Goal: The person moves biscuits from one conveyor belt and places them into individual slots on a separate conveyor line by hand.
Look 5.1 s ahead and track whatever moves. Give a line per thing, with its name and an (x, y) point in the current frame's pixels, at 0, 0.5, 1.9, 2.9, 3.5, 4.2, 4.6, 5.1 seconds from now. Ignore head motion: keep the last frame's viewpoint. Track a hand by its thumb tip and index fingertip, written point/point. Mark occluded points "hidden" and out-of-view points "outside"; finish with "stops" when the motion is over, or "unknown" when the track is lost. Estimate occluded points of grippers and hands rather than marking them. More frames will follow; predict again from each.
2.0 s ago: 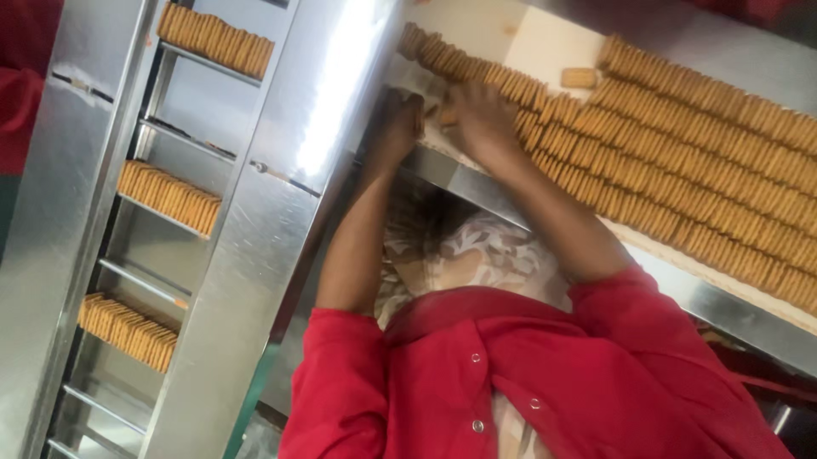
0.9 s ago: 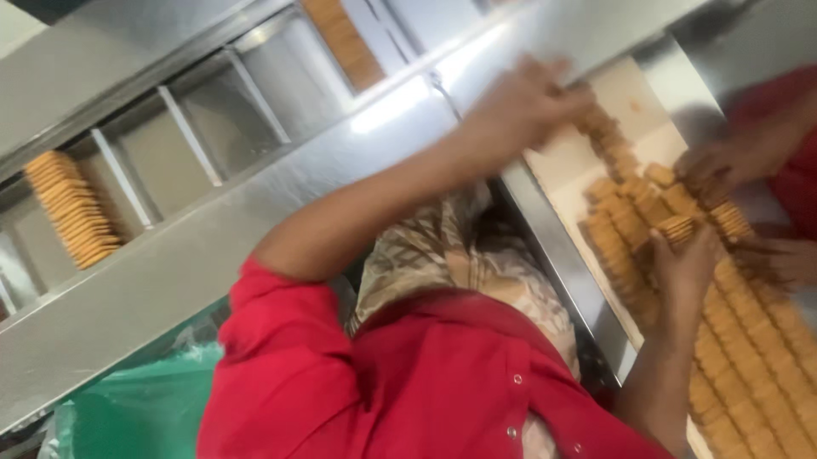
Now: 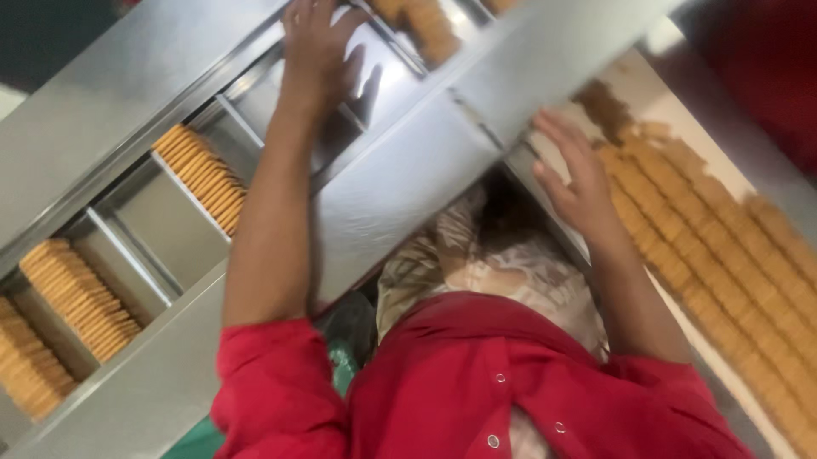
stack of golden biscuits: (632, 217) (629, 221) (377, 18) hidden hidden hidden hidden hidden
stack of golden biscuits: hidden hidden (595, 154) (557, 168) (631, 166) (305, 93) (398, 86) hidden
stack of golden biscuits: hidden hidden hidden hidden hidden (618, 258) (618, 258) (615, 223)
left hand: (357, 46)/(367, 13) (559, 220)/(573, 192) unknown
right hand: (535, 163)/(539, 120) (636, 268)/(661, 239) (378, 64)/(406, 1) (565, 205)/(588, 181) (608, 185)/(642, 137) (330, 189)/(343, 104) (396, 244)/(408, 183) (618, 272)/(647, 242)

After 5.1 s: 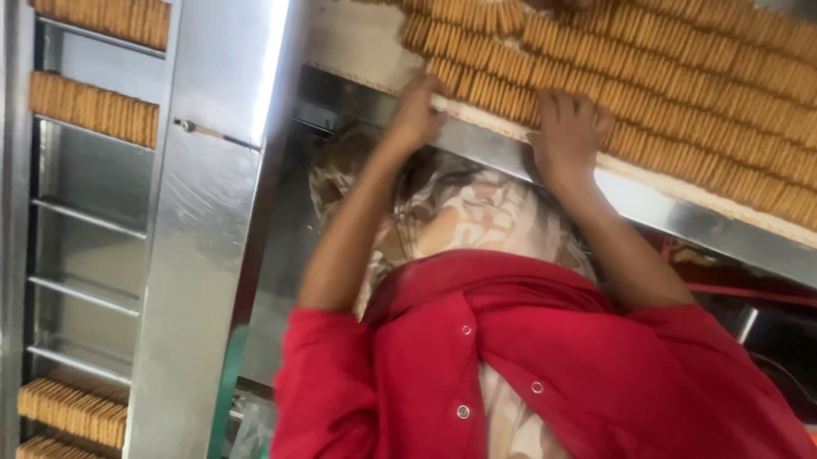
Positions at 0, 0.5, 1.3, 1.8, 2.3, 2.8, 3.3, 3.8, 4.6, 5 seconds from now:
stack of golden biscuits: (485, 92) (449, 116) (118, 67) hidden hidden hidden hidden hidden hidden hidden
stack of golden biscuits: hidden hidden (337, 94) (414, 75) (371, 104) (194, 148) (149, 122) (117, 70) hidden hidden
stack of golden biscuits: hidden hidden hidden hidden hidden (450, 189) (450, 189) (500, 124) (297, 98) (69, 109)
left hand: (441, 115)/(440, 93) (430, 104)/(427, 79) unknown
right hand: (533, 136)/(545, 89) (460, 142)/(463, 99) (180, 137)/(149, 68) (449, 128)/(461, 74) (388, 132)/(381, 81) (234, 198)/(188, 144) (181, 163)/(154, 148) (531, 171)/(548, 122) (334, 137)/(303, 79) (128, 127)/(93, 70)

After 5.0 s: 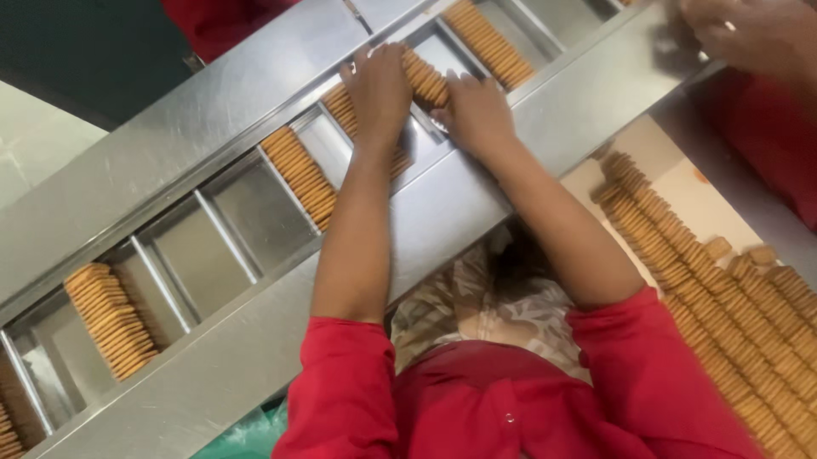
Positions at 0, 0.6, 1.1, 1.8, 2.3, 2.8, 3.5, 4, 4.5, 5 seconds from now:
stack of golden biscuits: (424, 78) (436, 55) hidden hidden hidden hidden hidden hidden hidden hidden
stack of golden biscuits: (632, 229) (632, 229) (591, 210) (397, 174) (356, 135) hidden hidden hidden hidden hidden
stack of golden biscuits: hidden hidden hidden hidden (643, 296) (643, 296) (608, 287) (348, 106) (407, 108) hidden
stack of golden biscuits: hidden hidden hidden hidden hidden hidden hidden hidden (600, 263) (564, 247)
left hand: (393, 65)/(401, 46) (603, 202)/(618, 189) (553, 200)/(562, 175) (380, 152)/(360, 113) (309, 113)/(299, 98) (545, 313)/(560, 273) (584, 247)/(599, 234) (328, 83)/(313, 62) (406, 99)/(403, 99) (513, 219)/(527, 201)
right hand: (435, 111)/(447, 67) (599, 258)/(634, 215) (614, 245)/(632, 221) (430, 219)/(436, 168) (368, 248)/(379, 183) (623, 344)/(665, 314) (600, 318)/(629, 293) (365, 154)/(375, 106) (438, 264)/(464, 208) (581, 288)/(595, 270)

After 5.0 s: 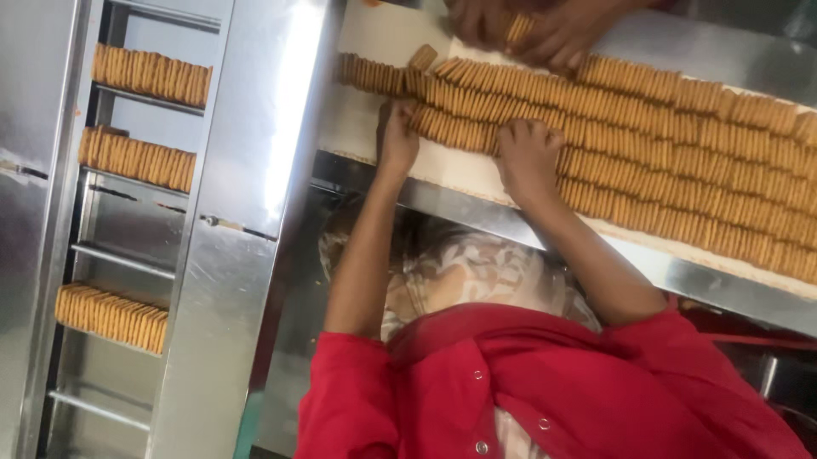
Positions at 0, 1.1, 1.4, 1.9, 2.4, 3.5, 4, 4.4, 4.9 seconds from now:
stack of golden biscuits: (456, 130) (130, 166) (209, 116) hidden hidden hidden hidden hidden hidden
stack of golden biscuits: hidden (421, 290) (421, 290) (527, 187) (465, 202) (138, 156) hidden hidden hidden
stack of golden biscuits: hidden hidden hidden hidden hidden (420, 186) (458, 121) (422, 144) (168, 233)
left hand: (409, 129)/(411, 104) (70, 157)/(50, 148) (152, 129)/(143, 111) (492, 178)/(499, 166) (460, 171)/(464, 148) (253, 253)/(227, 206) (395, 126)/(398, 100) (421, 154)/(417, 118) (165, 251)/(125, 215)
right hand: (499, 156)/(501, 131) (177, 203)/(139, 140) (365, 249)/(350, 196) (565, 201)/(581, 174) (482, 194)/(491, 154) (271, 254)/(250, 238) (487, 164)/(502, 118) (426, 176)/(425, 130) (229, 265)/(170, 230)

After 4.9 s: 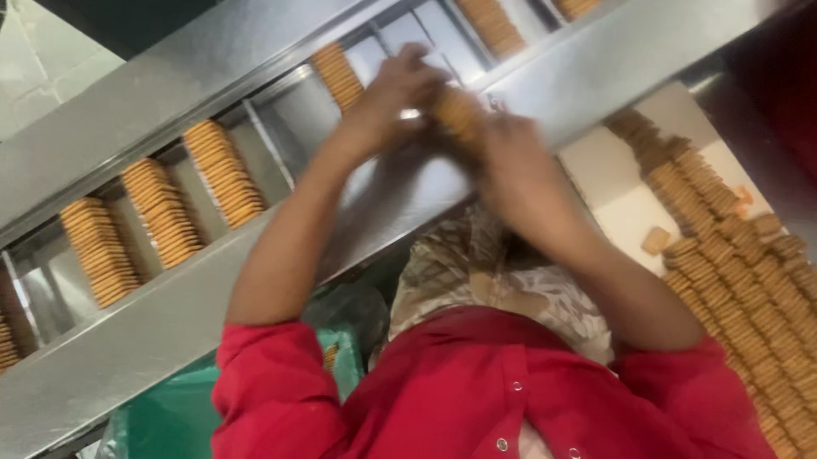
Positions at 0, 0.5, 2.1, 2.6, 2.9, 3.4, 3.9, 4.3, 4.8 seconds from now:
stack of golden biscuits: (457, 116) (401, 90) hidden hidden hidden hidden hidden hidden hidden
stack of golden biscuits: hidden (675, 313) (407, 107) (450, 73) hidden hidden hidden hidden hidden
stack of golden biscuits: hidden hidden hidden hidden (674, 215) (623, 223) (637, 170) (365, 50) hidden
left hand: (436, 127)/(446, 79) (362, 69)/(366, 43) (388, 88)/(384, 67) unknown
right hand: (488, 173)/(483, 114) (433, 233)/(437, 178) (440, 153)/(446, 96) (463, 236)/(474, 182) (590, 265)/(643, 229) (642, 263)/(661, 242) (621, 196)/(657, 156) (387, 81)/(408, 39) (557, 274)/(593, 235)

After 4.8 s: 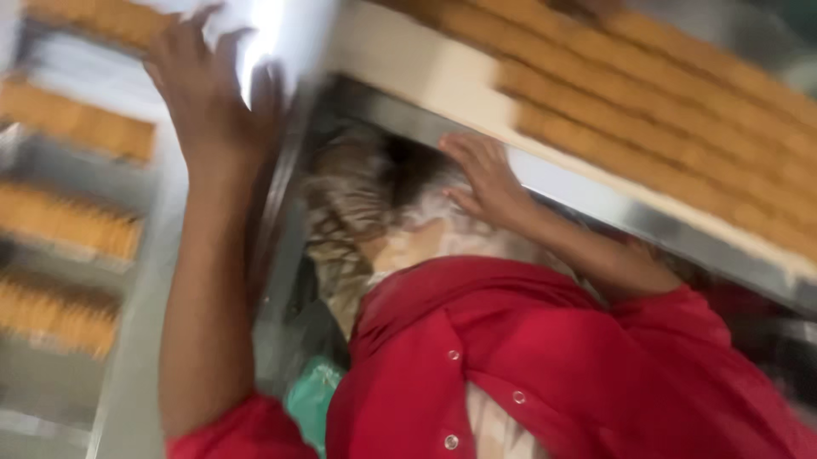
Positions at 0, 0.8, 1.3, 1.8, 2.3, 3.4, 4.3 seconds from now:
stack of golden biscuits: (568, 138) (547, 145) (172, 91) (204, 31) hidden hidden hidden
stack of golden biscuits: hidden hidden hidden (512, 96) (504, 99) (108, 96) hidden
left hand: (274, 87)/(264, 57) (514, 146)/(522, 129) (141, 86)/(94, 65) (191, 58)/(181, 49) (446, 123)/(446, 104) (120, 57)/(79, 36) (449, 184)/(453, 159)
right hand: (450, 193)/(452, 140) (551, 174)/(566, 137) (215, 121)/(168, 50) (368, 166)/(354, 104) (538, 130)/(544, 109) (203, 125)/(180, 57) (545, 198)/(571, 144)

